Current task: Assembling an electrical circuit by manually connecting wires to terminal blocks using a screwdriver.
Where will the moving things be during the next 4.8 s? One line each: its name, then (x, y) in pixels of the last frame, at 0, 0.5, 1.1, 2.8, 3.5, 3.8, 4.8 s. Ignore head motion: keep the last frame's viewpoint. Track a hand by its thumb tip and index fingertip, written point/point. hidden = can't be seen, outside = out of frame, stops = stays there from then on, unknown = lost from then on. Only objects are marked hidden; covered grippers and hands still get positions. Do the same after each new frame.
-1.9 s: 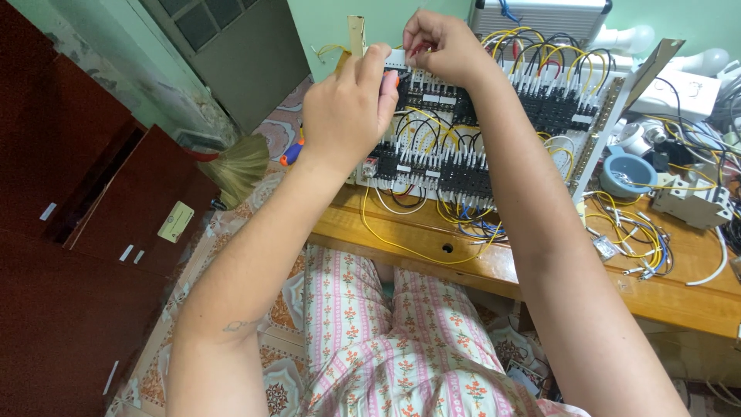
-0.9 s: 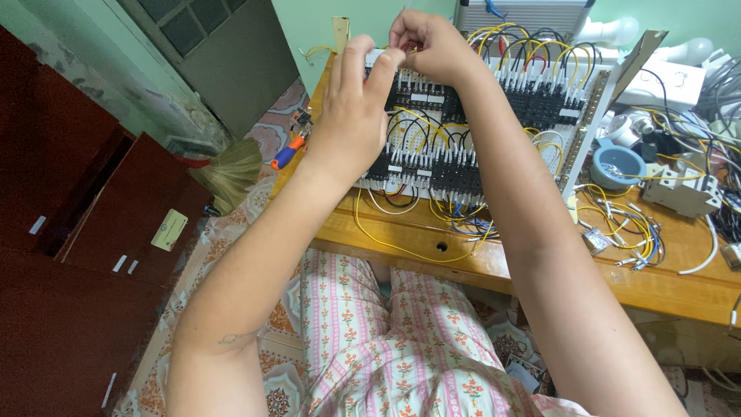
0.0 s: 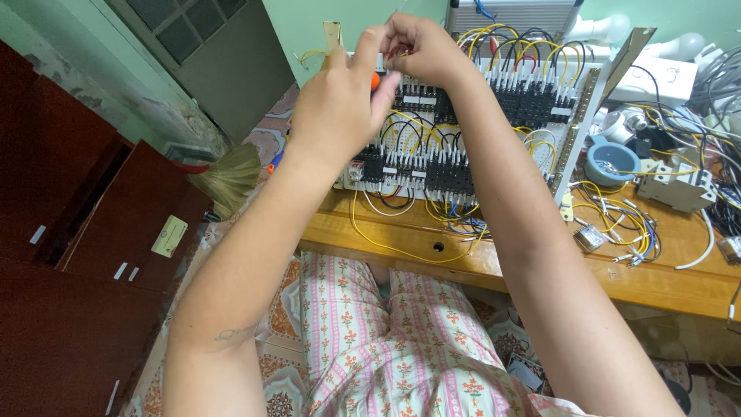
orange and blue screwdriver: (374, 81) (365, 82) (352, 84) (381, 301) (388, 304) (388, 316) (380, 315)
left hand: (390, 73)/(376, 26) (386, 57)/(351, 32) (336, 82)/(328, 67) (371, 314)/(382, 297) (378, 317)/(390, 303) (380, 330)/(390, 312) (373, 328)/(381, 314)

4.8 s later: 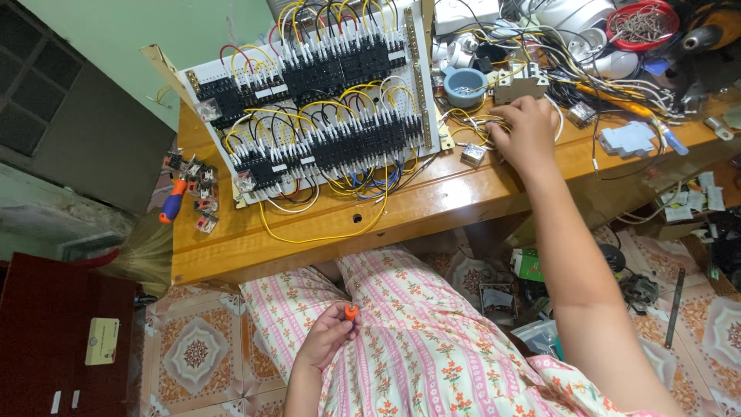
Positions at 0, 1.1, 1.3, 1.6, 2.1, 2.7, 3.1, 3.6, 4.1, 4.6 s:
orange and blue screwdriver: (351, 313) (354, 308) (326, 313) (320, 324) (300, 351) (315, 338) (309, 309) (223, 244) (254, 214) (312, 261)
short yellow jumper wire: hidden (476, 99) (406, 204) (359, 312) (358, 321) (347, 319) (316, 274) (240, 153) (264, 150) hidden
left hand: (349, 327)/(352, 311) (352, 322)/(352, 306) (347, 318)/(346, 305) (342, 308)/(354, 304) (319, 331)/(335, 332) (340, 324)/(352, 317) (335, 283)/(340, 283) (237, 242)/(234, 232) (263, 223)/(247, 203) (319, 277)/(306, 254)
right hand: (489, 124)/(491, 113) (457, 90)/(461, 89) (405, 205)/(395, 200) (352, 316)/(345, 308) (390, 307)/(381, 303) (377, 322)/(372, 317) (324, 288)/(314, 266) (247, 161)/(234, 149) (290, 165)/(280, 162) (480, 105)/(464, 76)

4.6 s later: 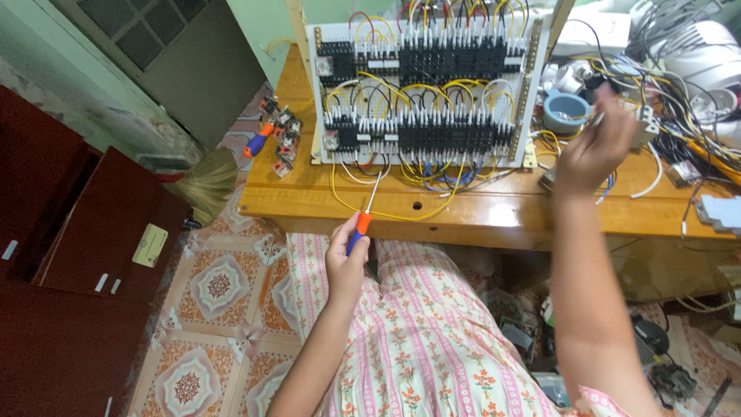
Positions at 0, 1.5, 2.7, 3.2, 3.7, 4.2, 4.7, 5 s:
orange and blue screwdriver: (364, 222) hidden (485, 146) (473, 147) (508, 144) (517, 141) (514, 151) (508, 160)
left hand: (365, 239)/(360, 215) (554, 155)/(561, 151) (483, 157)/(484, 141) (469, 158)/(466, 149) (512, 151)/(507, 145) (523, 149)/(533, 141) (512, 163)/(526, 160) (505, 174)/(518, 173)
right hand: (590, 122)/(587, 86) (500, 148)/(507, 154) (494, 162)/(497, 169) (502, 151)/(505, 148) stops

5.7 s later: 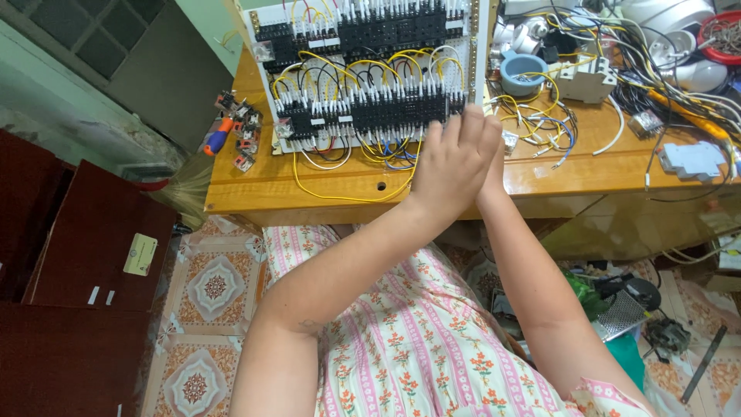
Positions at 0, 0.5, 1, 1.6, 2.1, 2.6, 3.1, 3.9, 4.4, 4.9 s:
orange and blue screwdriver: hidden hidden (466, 138) (459, 130) (442, 132) (448, 125) (448, 126) (448, 127) (445, 126) (382, 158)
left hand: (486, 131)/(487, 120) (473, 134)/(487, 100) (478, 131)/(487, 99) (459, 142)/(474, 128) (451, 149)/(443, 138) (457, 141)/(453, 133) (466, 137)/(471, 124) (458, 138)/(461, 116) (455, 143)/(465, 120) (375, 169)/(374, 154)
right hand: (455, 129)/(457, 115) (456, 136)/(454, 125) (459, 133)/(456, 127) (457, 134)/(461, 140) (456, 132)/(465, 125) (453, 132)/(457, 130) (452, 134)/(456, 130) (454, 134)/(456, 137) (443, 140)/(453, 148) (453, 144)/(458, 134)

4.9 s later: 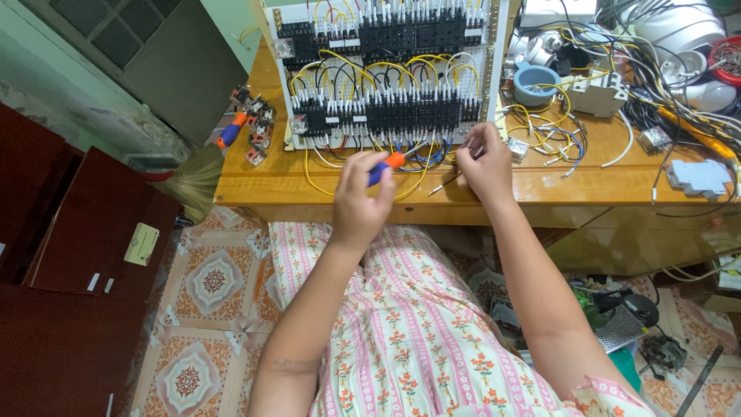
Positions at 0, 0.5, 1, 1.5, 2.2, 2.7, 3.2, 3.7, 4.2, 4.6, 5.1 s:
orange and blue screwdriver: (395, 160) (347, 213) (385, 175) (434, 134) (452, 138) (465, 140) (466, 136) (470, 139) (445, 133) stops
left hand: (387, 170)/(387, 155) (325, 217)/(323, 212) (370, 180)/(360, 170) (433, 146)/(427, 132) (484, 146)/(492, 139) (475, 150)/(471, 131) (465, 147)/(485, 118) (471, 147)/(489, 121) (446, 140)/(439, 134) (447, 140)/(437, 134) (449, 143)/(443, 138)
right hand: (464, 150)/(470, 141) (468, 149)/(466, 146) (450, 136)/(455, 135) (452, 138)/(454, 138) (457, 138)/(454, 139) (458, 139)/(455, 134) (460, 140)/(457, 133) (460, 141)/(458, 132) (453, 140)/(455, 138) (451, 140)/(454, 141) (451, 147)/(450, 143)

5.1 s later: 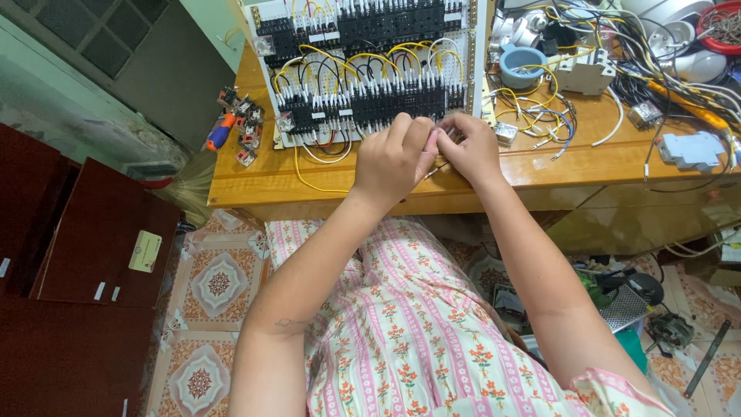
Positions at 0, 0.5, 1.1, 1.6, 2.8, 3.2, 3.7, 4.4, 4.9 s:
orange and blue screwdriver: (433, 127) hidden hidden hidden hidden (424, 127) (405, 130) (406, 124) (415, 133)
left hand: (434, 133)/(427, 128) (455, 142)/(458, 128) (445, 141)/(450, 100) (440, 138)/(430, 118) (437, 139)/(446, 118) (433, 140)/(441, 115) (406, 134)/(410, 118) (419, 136)/(426, 123) (436, 142)/(435, 102)
right hand: (440, 136)/(439, 132) (444, 129)/(443, 127) (444, 119)/(441, 126) (435, 130)/(438, 134) (438, 126)/(437, 130) (432, 134)/(439, 134) (424, 134)/(432, 131) stops

